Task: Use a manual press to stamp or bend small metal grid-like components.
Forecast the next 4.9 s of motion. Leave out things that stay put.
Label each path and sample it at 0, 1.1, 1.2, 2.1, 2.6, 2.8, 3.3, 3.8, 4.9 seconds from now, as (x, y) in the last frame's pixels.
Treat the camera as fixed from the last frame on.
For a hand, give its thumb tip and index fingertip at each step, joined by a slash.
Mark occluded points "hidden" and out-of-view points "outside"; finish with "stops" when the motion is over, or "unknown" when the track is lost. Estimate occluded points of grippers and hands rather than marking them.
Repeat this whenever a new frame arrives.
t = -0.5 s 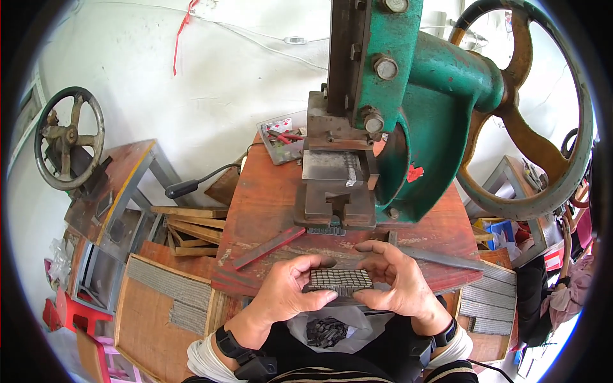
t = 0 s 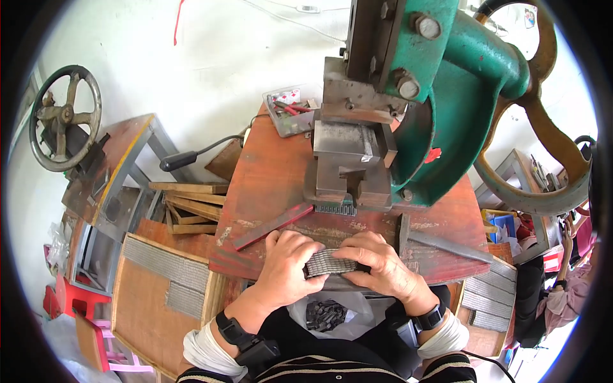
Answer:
hammer with grey handle: (436, 242) (436, 242) (429, 241) (358, 273) (360, 270) (361, 271) (355, 278) (361, 277) (372, 282)
right hand: (347, 278)/(334, 253) (395, 252)/(397, 233) (423, 247)/(432, 224) (367, 286)/(357, 262) (372, 284)/(361, 256) (372, 286)/(361, 256) (362, 291)/(351, 262) (366, 290)/(356, 261) (365, 292)/(357, 262)

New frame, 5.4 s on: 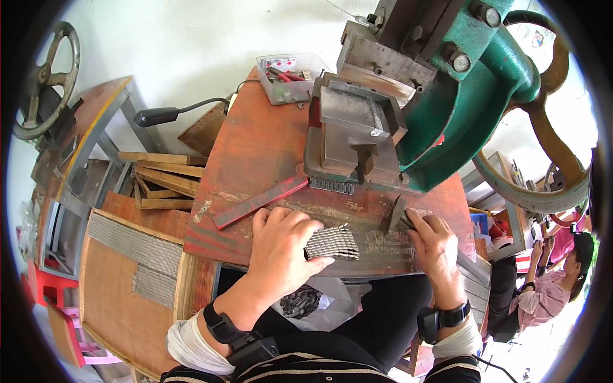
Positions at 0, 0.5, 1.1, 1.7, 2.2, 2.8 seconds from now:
stack of small metal grid strips: (329, 242) (327, 243) (359, 248) (327, 242) (329, 241) (271, 262)
hammer with grey handle: (421, 231) (432, 233) (432, 233) (432, 233) (431, 232) (439, 236)
left hand: (325, 262)/(317, 229) (321, 269)/(316, 228) (354, 267)/(346, 221) (318, 273)/(318, 223) (333, 261)/(330, 221) (217, 214)/(290, 236)
right hand: (411, 234)/(410, 212) (343, 261)/(332, 218) (373, 270)/(376, 204) (335, 260)/(335, 217) (400, 265)/(415, 229) (344, 312)/(344, 300)

